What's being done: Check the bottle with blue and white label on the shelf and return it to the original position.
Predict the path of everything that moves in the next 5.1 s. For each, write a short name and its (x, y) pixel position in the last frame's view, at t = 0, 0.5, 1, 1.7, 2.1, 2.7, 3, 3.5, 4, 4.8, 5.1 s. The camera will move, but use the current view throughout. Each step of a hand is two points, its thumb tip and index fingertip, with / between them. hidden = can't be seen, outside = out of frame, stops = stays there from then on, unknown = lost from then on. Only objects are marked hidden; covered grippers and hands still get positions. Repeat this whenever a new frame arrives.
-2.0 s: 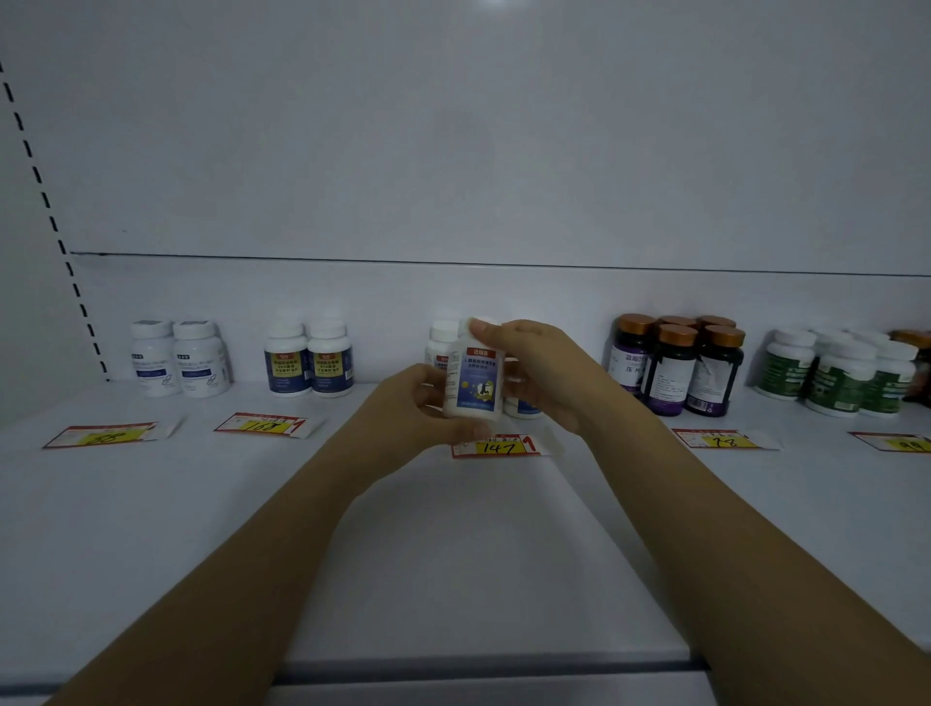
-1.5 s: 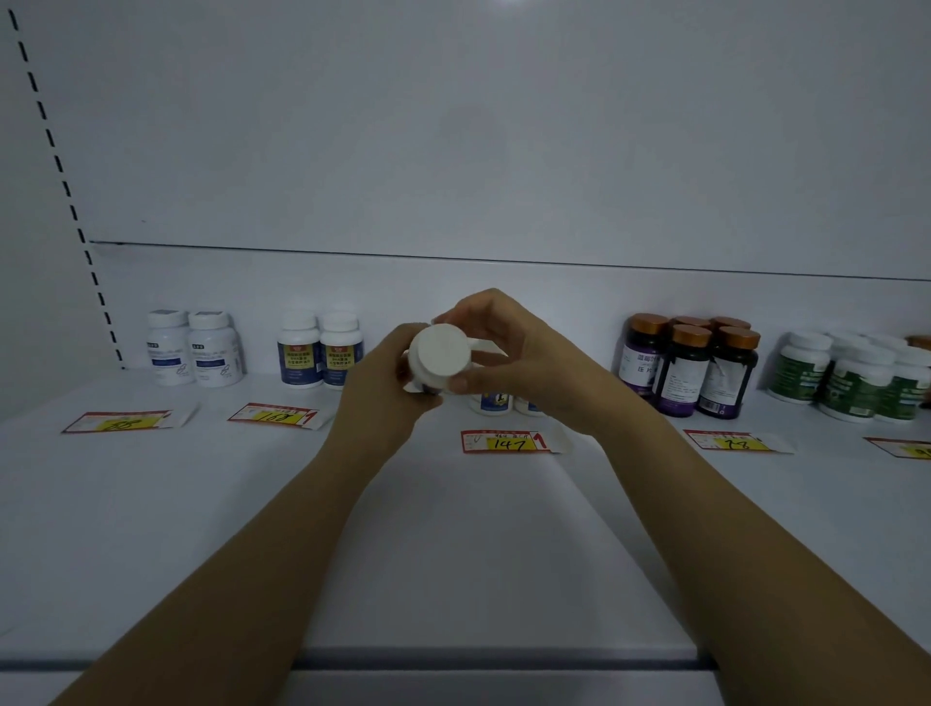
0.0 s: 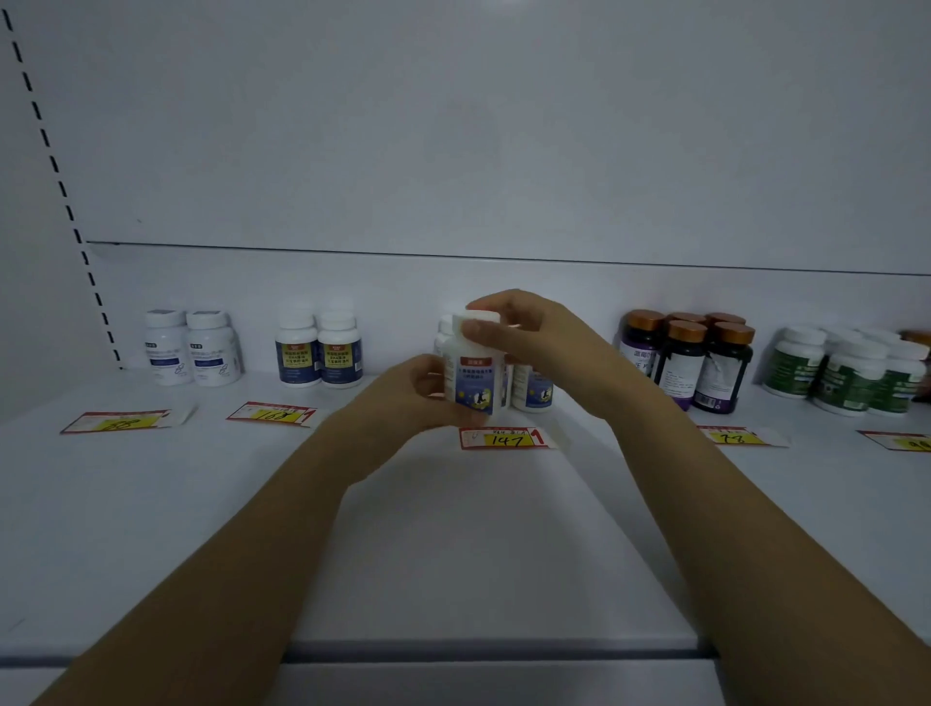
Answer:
white bottle with blue label: (474, 367) (500, 285) (494, 311) (496, 326) stops
white bottle with blue label: hidden (539, 331) (539, 331) (539, 331) (537, 336) (468, 336) (451, 354) (461, 364) (477, 349) (463, 344) (476, 351)
left hand: (482, 419)/(474, 373) (460, 415)/(435, 369) (438, 422)/(424, 390) (438, 423)/(425, 392) (440, 423)/(425, 392) (500, 409)/(482, 373) (494, 409)/(484, 388) (504, 420)/(488, 406) (493, 392)/(471, 357) (494, 391)/(466, 359) (496, 398)/(483, 367)
right hand: (467, 323)/(465, 309) (503, 247)/(509, 245) (490, 286)/(504, 285) (524, 311)/(524, 314) (524, 302)/(530, 300) (461, 264)/(471, 281) (456, 298)/(438, 308) (465, 309)/(450, 313) (475, 294)/(472, 290) (472, 309)/(460, 292) (485, 311)/(468, 292)

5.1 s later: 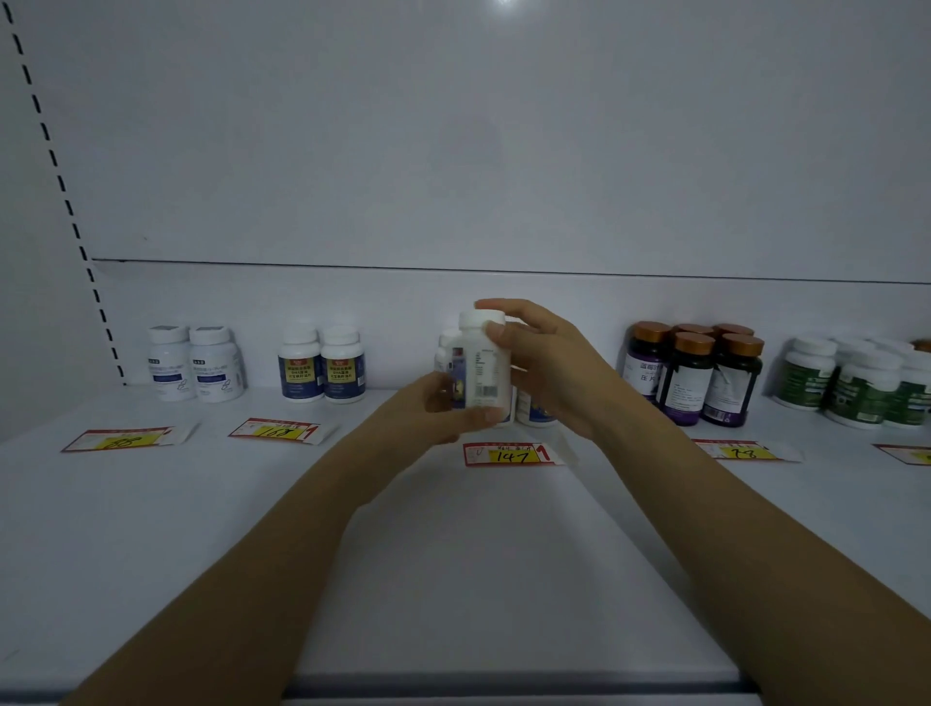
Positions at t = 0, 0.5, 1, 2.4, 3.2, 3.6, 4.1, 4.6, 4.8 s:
white bottle with blue label: (480, 367) (478, 369) (455, 359) (489, 386) (514, 323) (541, 302) (542, 350) stops
left hand: (501, 415)/(487, 382) (498, 414)/(470, 379) (463, 406)/(442, 345) (502, 400)/(498, 403) (467, 434)/(448, 388) (448, 435)/(426, 409) (446, 437)/(426, 406) (439, 428)/(420, 407) (448, 412)/(423, 384)
right hand: (489, 326)/(472, 307) (490, 324)/(474, 317) (449, 378)/(453, 316) (477, 348)/(478, 356) (505, 261)/(507, 250) (529, 266)/(533, 255) (533, 331)/(541, 326) (560, 322)/(564, 324) (599, 320)/(600, 313)

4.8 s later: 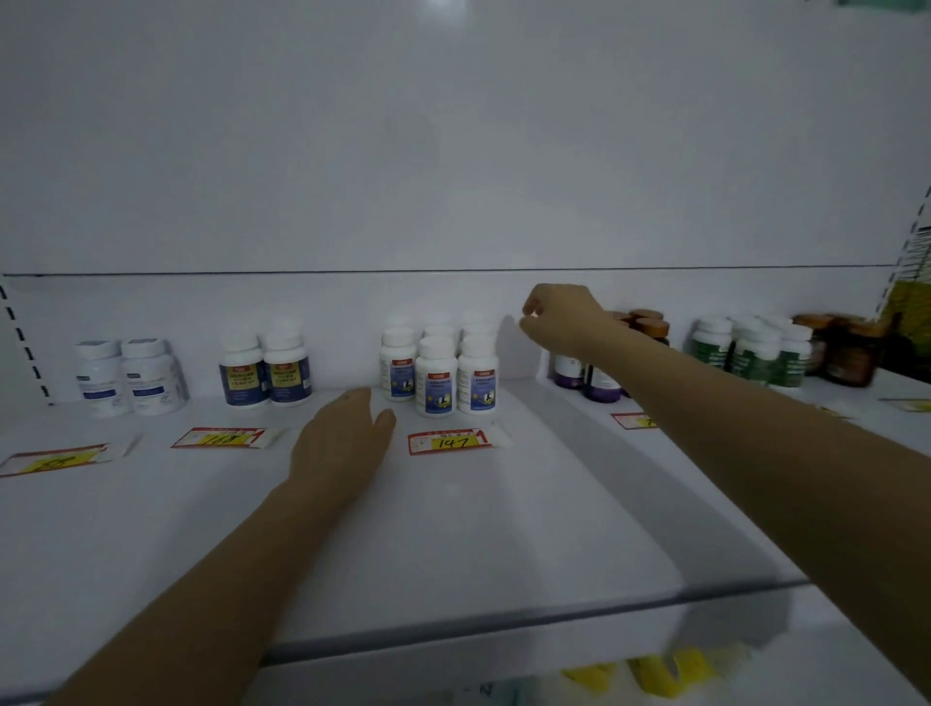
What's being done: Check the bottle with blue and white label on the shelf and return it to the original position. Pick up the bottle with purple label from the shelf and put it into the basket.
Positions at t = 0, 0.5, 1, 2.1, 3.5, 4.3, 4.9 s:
purple-label bottle with orange cap: (604, 380) (604, 380) (626, 361) (648, 348) (658, 368) (655, 367) outside
left hand: (392, 406)/(369, 382) (579, 388)/(549, 384) (610, 416)/(579, 386) (666, 395)/(621, 362) (686, 413)/(630, 373) (586, 418)/(538, 399) outside
right hand: (528, 312)/(529, 306) (646, 305)/(629, 283) (622, 320)/(612, 313) (637, 282)/(631, 305) (649, 336)/(634, 320) (612, 343)/(602, 316) outside

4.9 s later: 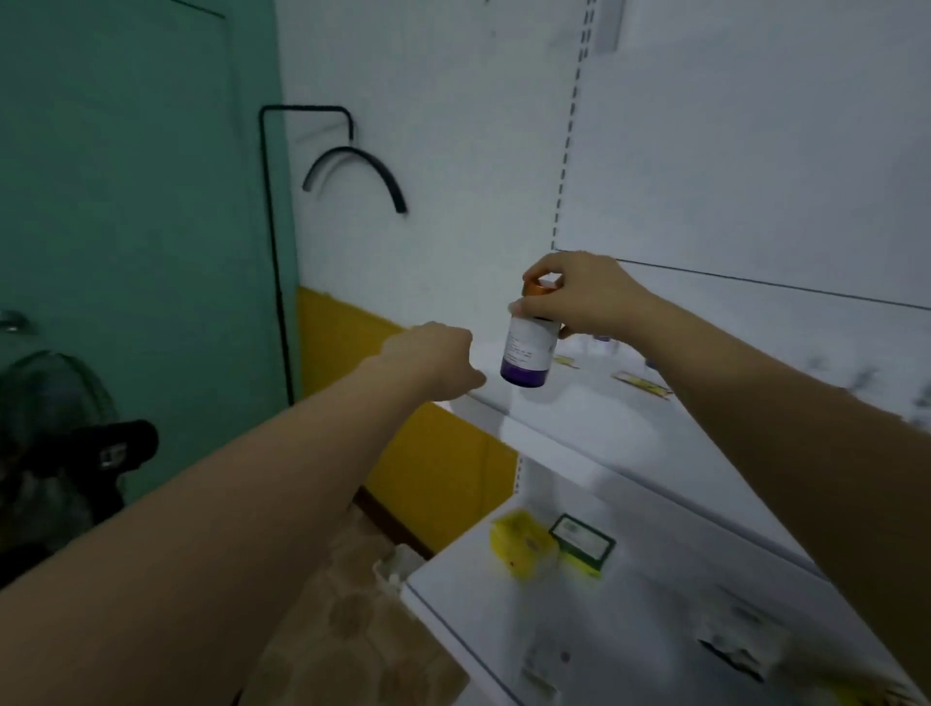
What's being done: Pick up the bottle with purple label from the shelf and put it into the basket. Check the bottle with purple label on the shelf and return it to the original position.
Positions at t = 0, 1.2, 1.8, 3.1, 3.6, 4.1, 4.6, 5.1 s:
purple-label bottle with orange cap: (531, 336) (319, 351) (380, 475) (377, 564) (377, 564) (377, 564) hidden hidden
left hand: (473, 369)/(452, 348) (310, 376)/(301, 372) (355, 476)/(355, 471) (367, 506)/(364, 499) (357, 392)/(352, 386) (355, 327)/(356, 313) (539, 340)/(552, 321) unknown
right hand: (496, 299)/(506, 280) (308, 344)/(325, 339) (376, 470)/(381, 467) (377, 501)/(384, 495) (373, 375)/(379, 367) (397, 310)/(406, 301) (624, 301)/(653, 287) unknown

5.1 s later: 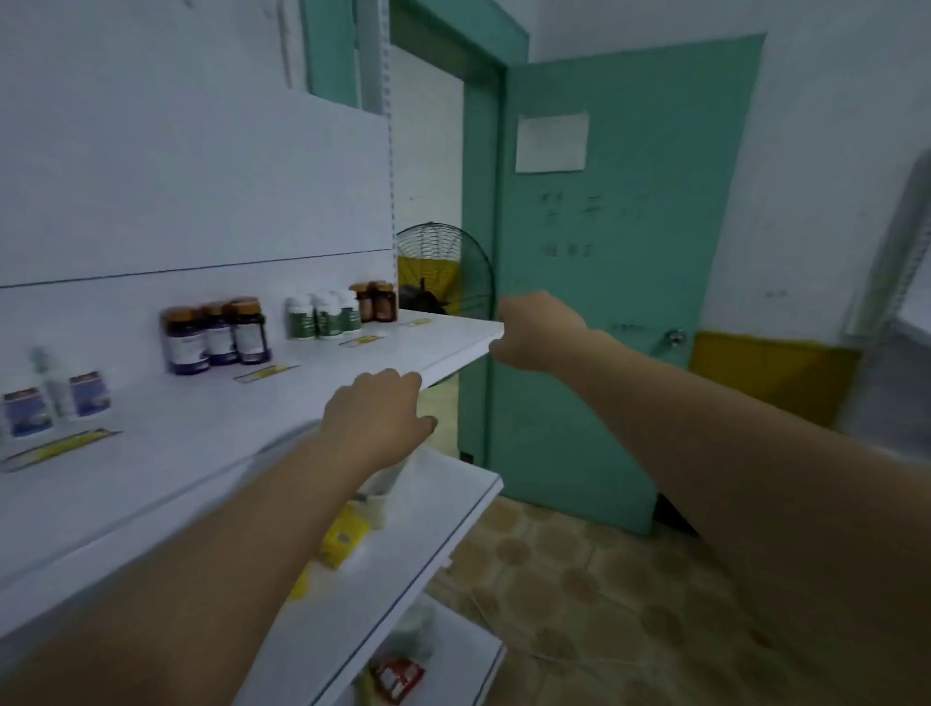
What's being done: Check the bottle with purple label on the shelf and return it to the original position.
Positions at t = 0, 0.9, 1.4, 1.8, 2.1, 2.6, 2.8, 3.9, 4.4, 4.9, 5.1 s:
purple-label bottle with orange cap: (250, 332) (250, 332) (250, 332) (254, 336) (258, 329) (249, 275) (248, 273) (257, 276) (274, 320) (217, 308) (145, 319)
left hand: (446, 407)/(424, 383) (395, 309)/(380, 302) (233, 353)/(194, 361) (225, 382)/(191, 373) (228, 378)/(192, 373) (265, 321)/(245, 308) (273, 312)/(259, 301) (253, 319)/(221, 306) (232, 360)/(204, 356) (175, 366)/(137, 363) (75, 386)/(16, 385)
right hand: (510, 338)/(513, 331) (402, 275)/(403, 273) (260, 295)/(262, 297) (248, 308)/(249, 308) (249, 300)/(242, 296) (249, 244)/(240, 237) (255, 240)/(243, 238) (251, 260)/(241, 243) (255, 305)/(255, 293) (189, 295)/(184, 280) (96, 307)/(91, 290)

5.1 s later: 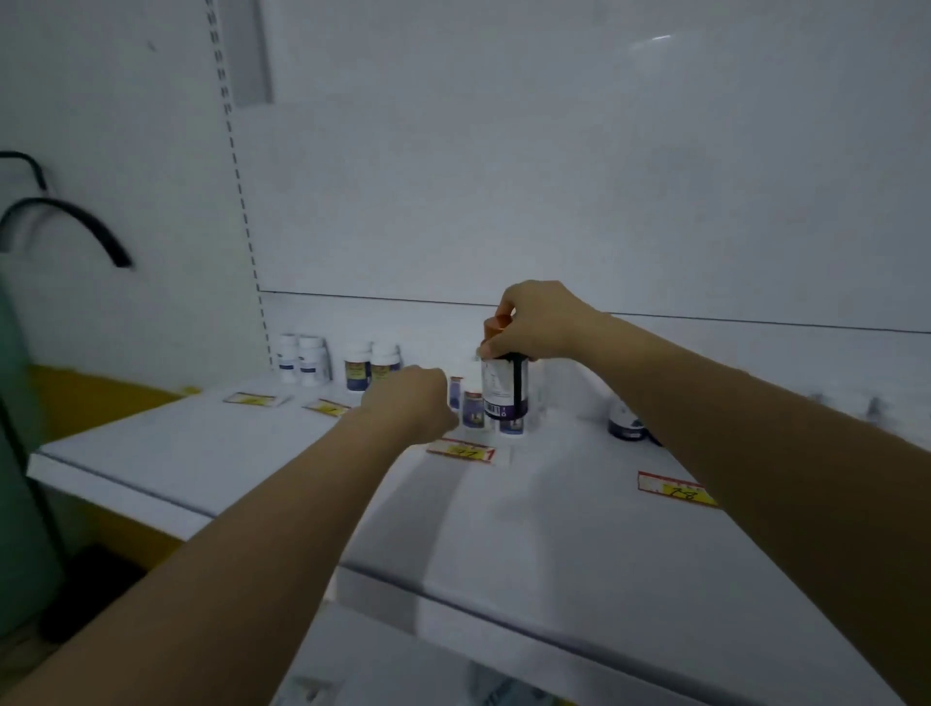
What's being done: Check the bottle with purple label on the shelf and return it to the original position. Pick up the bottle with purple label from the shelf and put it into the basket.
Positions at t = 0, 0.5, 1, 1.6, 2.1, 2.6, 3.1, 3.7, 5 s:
purple-label bottle with orange cap: (505, 371) (105, 393) outside outside (121, 462) (181, 559) (208, 641) (192, 639) hidden
left hand: (444, 410)/(425, 391) (73, 446)/(48, 445) outside outside (103, 489)/(95, 487) (155, 577)/(155, 576) (179, 654)/(181, 649) (180, 644)/(179, 641) (86, 379)/(99, 365)
right hand: (465, 348)/(491, 328) (64, 375)/(114, 349) outside outside (126, 467)/(143, 457) (187, 563)/(195, 557) (212, 645)/(223, 635) (198, 633)/(212, 624) (117, 361)/(133, 341)

